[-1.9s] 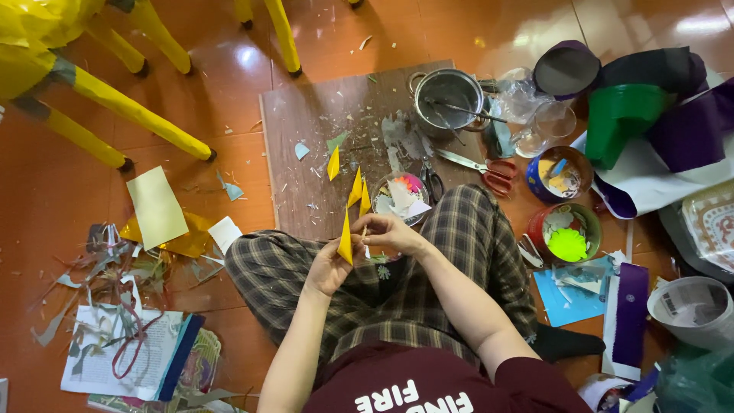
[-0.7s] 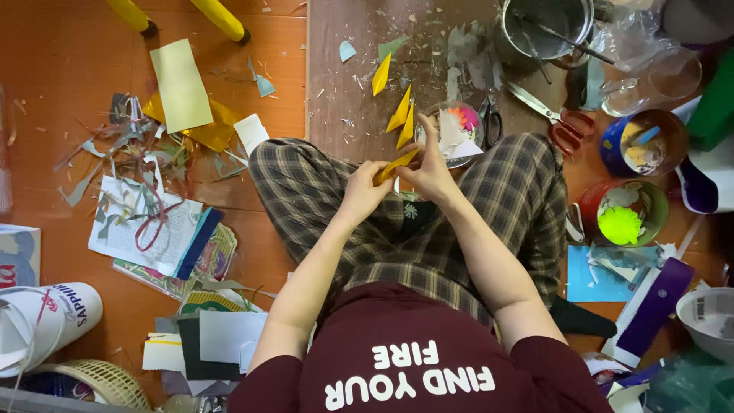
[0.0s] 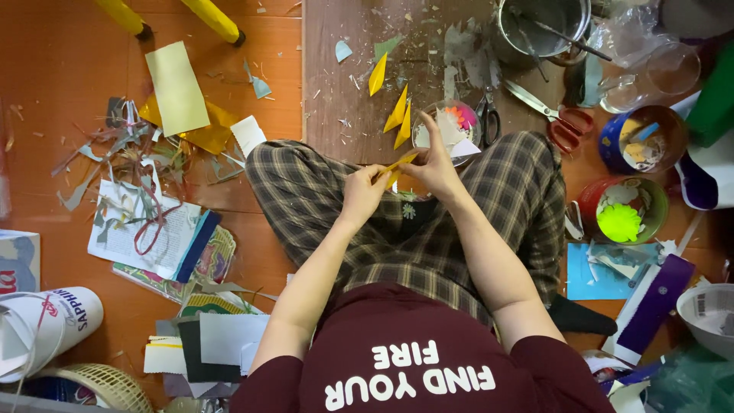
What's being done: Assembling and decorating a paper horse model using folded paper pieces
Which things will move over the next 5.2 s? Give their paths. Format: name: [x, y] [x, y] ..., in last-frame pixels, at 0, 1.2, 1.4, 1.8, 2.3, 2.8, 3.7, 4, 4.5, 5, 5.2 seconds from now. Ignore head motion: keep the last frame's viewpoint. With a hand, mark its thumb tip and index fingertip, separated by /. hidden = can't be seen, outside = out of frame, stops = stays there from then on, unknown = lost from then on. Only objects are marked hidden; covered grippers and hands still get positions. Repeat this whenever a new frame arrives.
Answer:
folded yellow paper cone: [399, 164] [359, 152] stops
folded yellow paper cone: [404, 126] [404, 126] [404, 126] [404, 126] [417, 150] [408, 162] [406, 247] [400, 241] [362, 179] stops
left hand: [386, 175]/[390, 174] [399, 147]/[407, 128] [408, 157]/[410, 143] [412, 155]/[409, 148] [405, 154]/[400, 148] [391, 163]/[402, 153] [386, 219]/[394, 220] [375, 225]/[387, 224] [357, 180]/[365, 176] stops
right hand: [401, 168]/[422, 109] [430, 145]/[431, 131] [492, 83]/[501, 55] [505, 49]/[515, 39] [509, 58]/[524, 41] [433, 174]/[428, 160] [410, 241]/[415, 236] [420, 240]/[416, 236] [456, 149]/[451, 145] [464, 164]/[464, 159] [455, 164]/[456, 161]

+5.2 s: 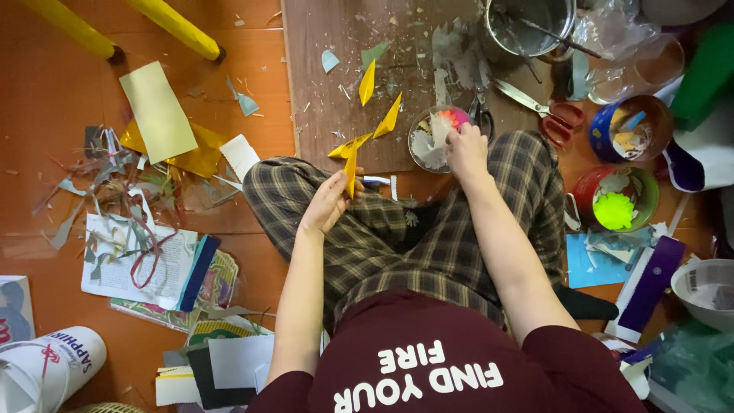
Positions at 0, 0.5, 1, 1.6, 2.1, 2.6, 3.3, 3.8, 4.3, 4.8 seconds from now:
folded yellow paper cone: [351, 171] [368, 160] [392, 160] [391, 157] [392, 160] [391, 163] [359, 155] [320, 137] stops
folded yellow paper cone: [389, 118] [389, 118] [389, 118] [389, 118] [389, 118] [389, 118] [389, 118] [389, 118] [388, 127] [373, 147]
left hand: [346, 171]/[358, 168] [371, 180]/[368, 164] [398, 180]/[394, 161] [388, 167]/[392, 166] [391, 171]/[392, 171] [389, 174]/[392, 175] [350, 162]/[353, 153] [357, 131]/[352, 119] [378, 135]/[375, 129] [364, 152]/[364, 150]
right hand: [448, 149]/[449, 146] [438, 139]/[441, 133] [392, 157]/[396, 150] [395, 156]/[396, 160] [398, 153]/[398, 157] [391, 167]/[394, 163] [411, 153]/[407, 143] [443, 105]/[441, 87] [465, 32]/[486, 14] [471, 67]/[476, 37]

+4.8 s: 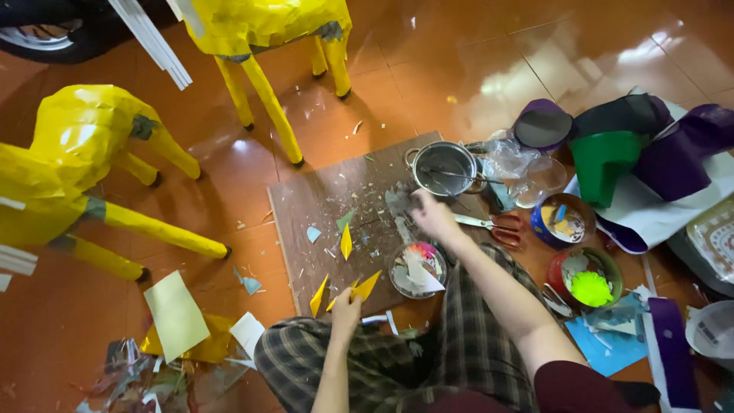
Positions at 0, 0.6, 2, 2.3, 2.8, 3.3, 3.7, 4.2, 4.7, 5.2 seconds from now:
folded yellow paper cone: [365, 288] [389, 338] [364, 294] [363, 293] [360, 299] [361, 306] [359, 312] [386, 300] stops
left hand: [359, 296]/[358, 294] [379, 341]/[386, 337] [359, 301]/[368, 300] [358, 302]/[368, 301] [359, 307]/[366, 303] [359, 309]/[366, 304] [359, 313]/[366, 308] [383, 300]/[389, 293] [390, 303]/[395, 291] [389, 301]/[394, 292]
right hand: [418, 211]/[415, 193] [393, 343]/[399, 339] [438, 253]/[439, 227] [438, 252]/[433, 219] [433, 255]/[436, 235] [435, 263]/[437, 263] [423, 261]/[426, 249] [400, 288]/[397, 276] [409, 287]/[394, 268] [409, 287]/[399, 272]

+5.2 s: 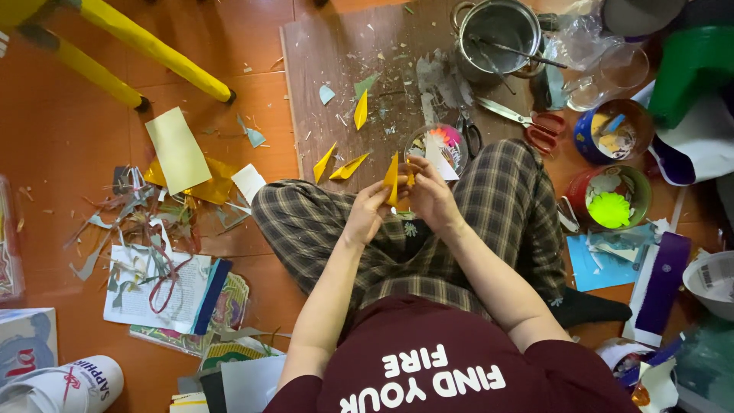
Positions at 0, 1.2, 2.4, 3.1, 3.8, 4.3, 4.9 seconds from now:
folded yellow paper cone: [392, 180] [396, 170] [401, 174] [397, 180] [328, 145] [314, 158] [314, 158]
folded yellow paper cone: [361, 110] [361, 110] [361, 110] [361, 110] [361, 110] [348, 133] [349, 150]
left hand: [393, 184]/[401, 176] [399, 190]/[393, 172] [400, 194]/[403, 187] [393, 197]/[398, 195] [331, 173]/[322, 161] [352, 149]/[337, 126] [348, 157]/[350, 147]
right hand: [419, 174]/[411, 155] [417, 169]/[419, 168] [401, 181]/[405, 180] [406, 181]/[411, 180] [399, 181]/[398, 173] [438, 84]/[455, 71] [452, 86]/[465, 68]

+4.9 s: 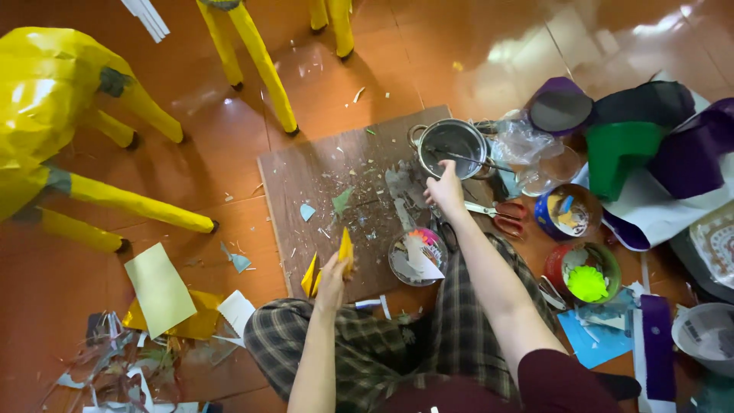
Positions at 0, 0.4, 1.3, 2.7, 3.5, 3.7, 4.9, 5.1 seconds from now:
folded yellow paper cone: [345, 248] [366, 295] [381, 337] [342, 290] [340, 290] [339, 291] [351, 272] [351, 273]
left hand: [347, 256]/[347, 246] [361, 293]/[369, 285] [371, 341]/[378, 338] [339, 292]/[349, 290] [338, 291]/[348, 289] [338, 291]/[348, 289] [357, 286]/[355, 280] [352, 286]/[354, 280]
right hand: [432, 181]/[439, 165] [381, 292]/[367, 291] [405, 334]/[403, 335] [398, 240]/[398, 233] [406, 237]/[405, 233] [410, 234]/[408, 229] [384, 291]/[352, 278] [383, 295]/[354, 277]

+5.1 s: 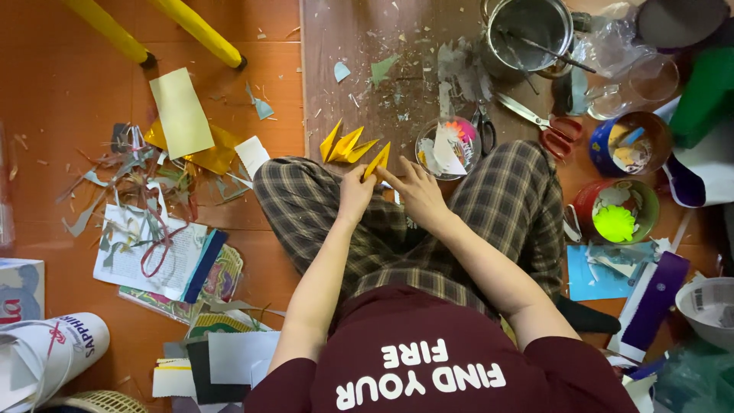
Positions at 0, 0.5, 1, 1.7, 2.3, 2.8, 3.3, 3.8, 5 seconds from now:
folded yellow paper cone: [377, 162] [390, 172] [399, 176] [400, 183] [392, 191] [388, 190] [360, 165] [336, 143] [335, 154]
round clear container of paper cutouts: [447, 148] [447, 148] [447, 148] [447, 148] [447, 148] [447, 148] [447, 148] [448, 154] [638, 410]
left hand: [374, 177]/[378, 171] [385, 183]/[387, 180] [389, 189]/[393, 188] [386, 193]/[391, 188] [382, 199]/[386, 195] [374, 196]/[379, 191] [338, 135]/[331, 125] [337, 142]/[336, 136] [340, 149]/[337, 141]
right hand: [405, 194]/[379, 167] [397, 179]/[405, 147] [398, 179]/[414, 142] [403, 180]/[414, 146] [408, 177]/[408, 143] [417, 181]/[412, 148] [474, 153]/[478, 129] [467, 146]/[483, 126] outside

